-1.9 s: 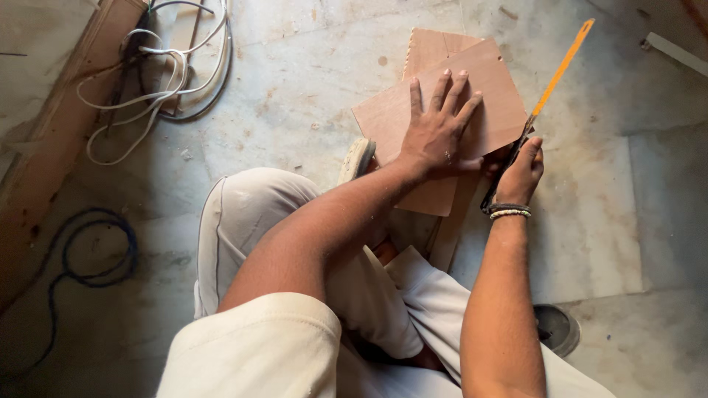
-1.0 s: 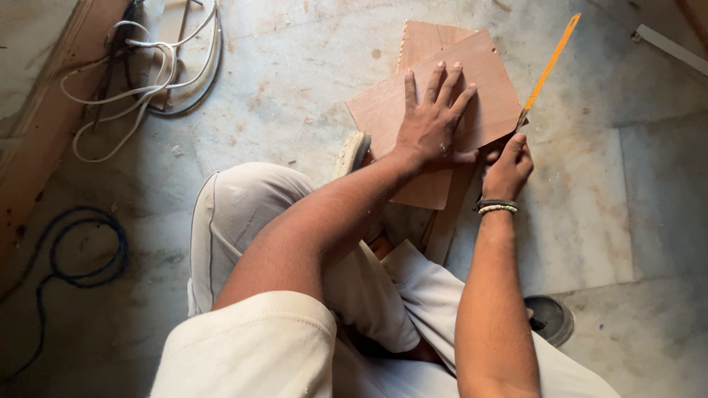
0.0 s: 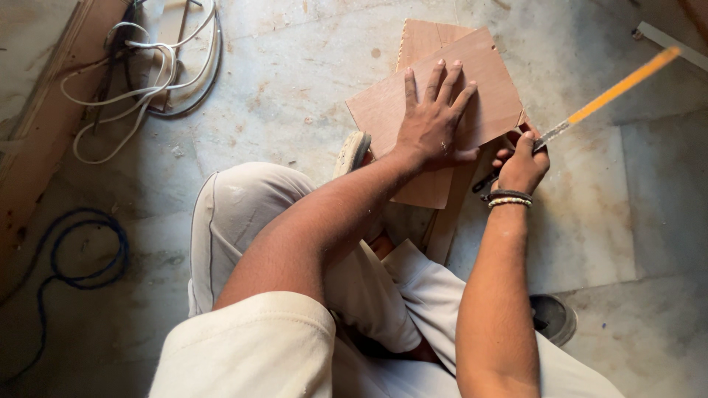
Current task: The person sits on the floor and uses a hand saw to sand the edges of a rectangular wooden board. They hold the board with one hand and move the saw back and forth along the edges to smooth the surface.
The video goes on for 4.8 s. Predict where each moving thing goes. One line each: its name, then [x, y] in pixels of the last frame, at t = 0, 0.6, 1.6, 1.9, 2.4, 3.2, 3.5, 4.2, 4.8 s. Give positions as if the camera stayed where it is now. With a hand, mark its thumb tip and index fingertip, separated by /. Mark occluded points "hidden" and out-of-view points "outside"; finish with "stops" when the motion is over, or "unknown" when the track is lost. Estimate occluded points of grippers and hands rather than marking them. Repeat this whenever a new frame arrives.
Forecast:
orange hacksaw blade: [571, 121] [562, 121] [567, 118] [567, 117] [568, 110] [565, 105] [562, 104] [555, 105] [554, 105]
right hand: [530, 131]/[521, 121] [529, 128]/[521, 118] [529, 122]/[521, 121] [528, 121]/[520, 119] [525, 119]/[519, 116] [522, 112]/[516, 110] [514, 110]/[513, 111] stops

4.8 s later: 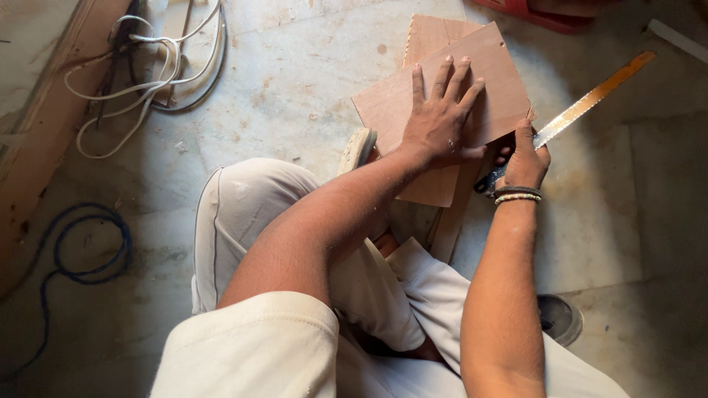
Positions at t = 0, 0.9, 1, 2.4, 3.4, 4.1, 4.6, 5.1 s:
rectangular plywood board: [441, 96] [442, 97] [441, 97] [521, 107] [591, 241] [631, 255] [610, 299] [567, 189]
orange hacksaw blade: [564, 119] [566, 119] [566, 119] outside [705, 292] hidden hidden outside
left hand: [480, 158]/[479, 78] [482, 159]/[479, 77] [483, 160]/[479, 78] [575, 104]/[572, 100] [571, 270]/[615, 246] [568, 291]/[609, 245] [557, 198]/[529, 212] [496, 99]/[480, 111]
right hand: [526, 120]/[519, 124] [527, 120]/[520, 124] [527, 119]/[519, 124] [666, 151]/[652, 147] outside outside outside outside

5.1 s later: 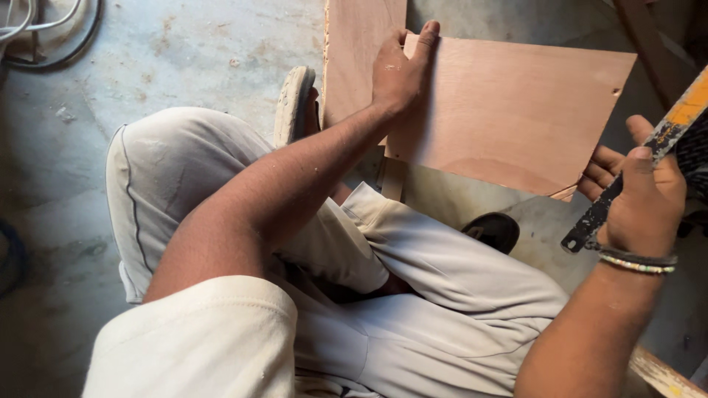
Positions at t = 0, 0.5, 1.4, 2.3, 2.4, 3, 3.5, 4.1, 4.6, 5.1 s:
rectangular plywood board: [503, 114] [503, 108] [483, 104] [470, 97] [471, 88] [472, 82] [413, 50] [389, 32] [388, 41] [387, 39]
orange hacksaw blade: [662, 138] [659, 134] [643, 134] [612, 122] [626, 121] [604, 114] [522, 35] [483, 59] [486, 42] [461, 104]
left hand: [433, 28]/[418, 45] [424, 26]/[411, 43] [399, 14]/[421, 56] [386, 8]/[395, 46] [382, 12]/[386, 42] [414, 22]/[373, 29] [459, 98]/[449, 13] [450, 43]/outside [472, 9]/outside [446, 6]/outside
right hand: [642, 151]/[636, 126] [641, 135]/[635, 111] [606, 166]/[591, 135] [581, 145]/[562, 124] [602, 128]/[587, 106] [587, 119]/[572, 105] [503, 51]/[493, 45] [475, 73]/[476, 66] [473, 62]/[481, 57] [451, 124]/[468, 111]

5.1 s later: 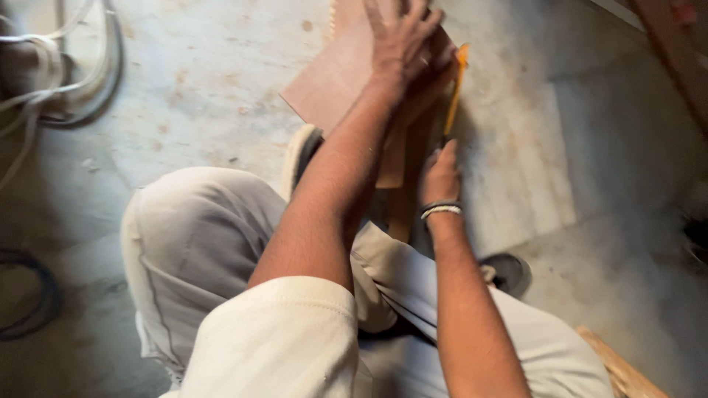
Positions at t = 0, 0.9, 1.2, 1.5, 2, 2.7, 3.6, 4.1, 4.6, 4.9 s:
rectangular plywood board: [371, 75] [372, 79] [370, 73] [368, 78] [361, 80] [365, 71] [362, 90] [365, 93] [361, 76] [359, 65]
orange hacksaw blade: [446, 133] [463, 88] [461, 84] [462, 85] [438, 171] [452, 92] [454, 89] [455, 90] [475, 165] [466, 113]
left hand: [425, 43]/[434, 11] [444, 58]/[438, 15] [444, 61]/[439, 16] [433, 57]/[439, 23] [413, 39]/[425, 12] [418, 26]/[429, 2] [440, 79]/[426, 25] [434, 76]/[424, 34] unknown
right hand: [437, 152]/[453, 138] [454, 106]/[460, 105] [449, 110]/[456, 108] [445, 114]/[452, 111] [431, 186]/[434, 188] [443, 109]/[446, 113] [438, 114]/[447, 111] [441, 115]/[446, 114] [453, 190]/[449, 182] [447, 149]/[444, 137]

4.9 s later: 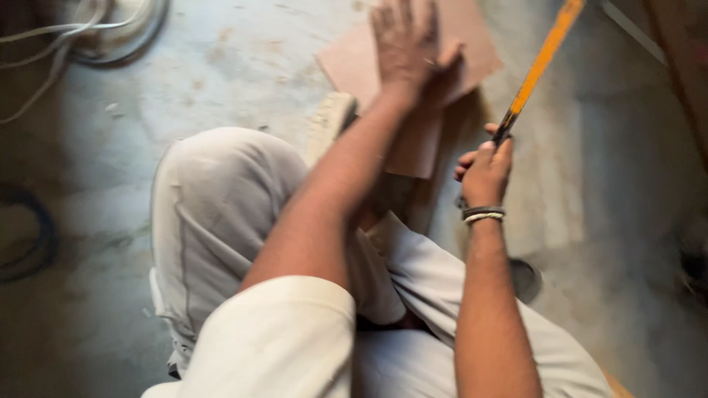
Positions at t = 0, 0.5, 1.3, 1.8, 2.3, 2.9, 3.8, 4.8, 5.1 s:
rectangular plywood board: [409, 53] [415, 58] [422, 58] [430, 68] [432, 79] [423, 82] [427, 73] [414, 61] [423, 85]
orange hacksaw blade: [513, 113] [506, 64] [519, 157] [523, 92] [516, 85] [505, 81] [507, 79] [509, 101] [520, 76]
left hand: [463, 44]/outside [464, 48]/outside [461, 34]/[433, 3] [476, 125]/[461, 24] [456, 120]/[451, 27] [463, 134]/[439, 32] [456, 121]/[445, 23] [427, 76]/[436, 24] [465, 138]/[450, 42]
right hand: [488, 147]/[486, 135] [486, 99]/[490, 101] [501, 183]/[496, 184] [504, 125]/[500, 126] [490, 116]/[497, 109] [491, 112]/[487, 118] [494, 101]/[480, 119] [504, 126]/[478, 150] [513, 98]/[486, 119]

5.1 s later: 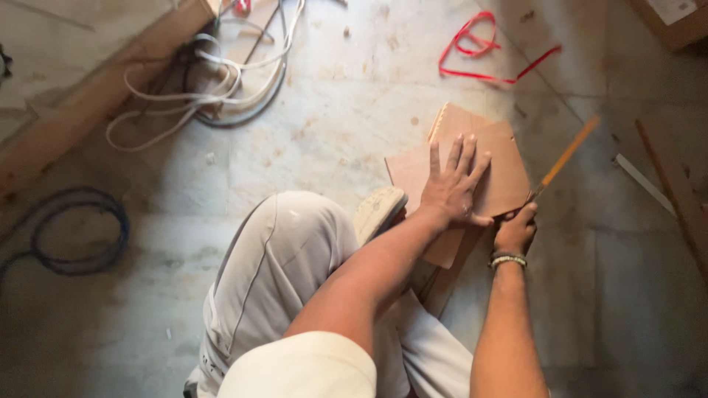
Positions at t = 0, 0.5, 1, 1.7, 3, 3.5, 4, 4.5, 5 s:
orange hacksaw blade: [543, 186] [538, 188] [514, 224] [513, 246] [522, 178] [488, 247] [545, 213] [534, 201] [521, 193]
left hand: [489, 229]/[487, 149] [489, 229]/[486, 153] [486, 225]/[487, 148] [493, 224]/[484, 151] [481, 219]/[491, 152] [482, 213]/[485, 152] [490, 230]/[494, 171] [492, 230]/[497, 167] [471, 202]/[500, 169]
right hand: [535, 203]/[509, 216] [529, 204]/[507, 223] [508, 243]/[485, 260] [511, 270]/[480, 271] [517, 192]/[490, 208] [479, 258]/[460, 275] [514, 240]/[514, 240] [515, 223]/[519, 224] [496, 223]/[515, 218]

